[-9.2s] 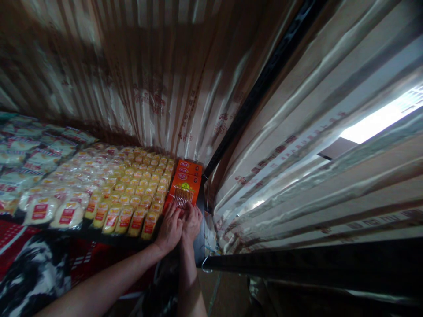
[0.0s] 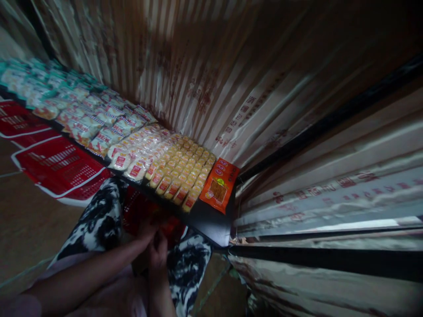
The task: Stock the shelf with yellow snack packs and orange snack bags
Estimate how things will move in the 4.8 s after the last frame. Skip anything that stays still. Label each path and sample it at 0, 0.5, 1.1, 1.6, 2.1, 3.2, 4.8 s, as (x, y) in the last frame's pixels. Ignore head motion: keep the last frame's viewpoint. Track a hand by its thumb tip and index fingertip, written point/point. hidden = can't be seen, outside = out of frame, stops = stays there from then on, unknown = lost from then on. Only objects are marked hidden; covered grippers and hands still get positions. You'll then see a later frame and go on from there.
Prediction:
orange snack bag: (157, 220) (151, 227) (144, 232) (137, 241) (136, 241) (136, 241) (140, 240)
left hand: (157, 223)/(158, 221) (145, 225)/(147, 211) (134, 234)/(144, 219) (131, 239)/(142, 223) (130, 234)/(137, 222) unknown

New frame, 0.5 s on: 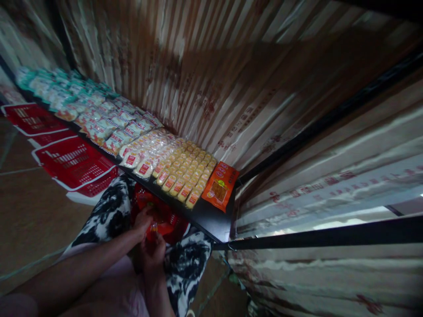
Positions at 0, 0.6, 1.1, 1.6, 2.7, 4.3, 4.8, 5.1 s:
orange snack bag: (156, 222) (150, 225) (145, 232) (144, 231) (146, 229) (150, 228) (159, 227) (169, 231)
left hand: (151, 220)/(152, 207) (142, 226)/(150, 213) (140, 229)/(149, 216) (138, 226)/(145, 215) unknown
right hand: (153, 232)/(148, 231) (167, 229)/(156, 225) (157, 230)/(155, 226) (153, 225)/(150, 218) (145, 224)/(147, 214) (159, 234)/(157, 224) (172, 235)/(174, 230) (188, 236)/(177, 239)

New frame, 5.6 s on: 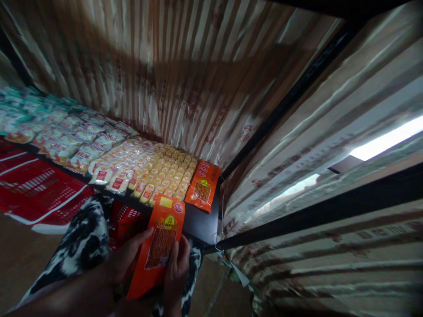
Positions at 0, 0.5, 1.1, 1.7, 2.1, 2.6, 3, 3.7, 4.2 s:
orange snack bag: (159, 247) (174, 250) (187, 249) (196, 247) (193, 246) (192, 238) (199, 225) (199, 210) (199, 209)
left hand: (158, 228)/(173, 235) (177, 240)/(186, 240) (192, 250)/(196, 236) (190, 253)/(192, 240) (181, 247)/(184, 241) (182, 232)/(186, 227) (189, 226)/(192, 216) (192, 214)/(193, 202) (190, 219)/(193, 204)
right hand: (178, 244)/(178, 237) (185, 248)/(183, 242) (187, 259)/(191, 242) (196, 255)/(191, 246) (203, 249)/(196, 245) (201, 250)/(202, 246) (202, 243)/(201, 231) (204, 228)/(205, 215) (203, 225)/(204, 216)

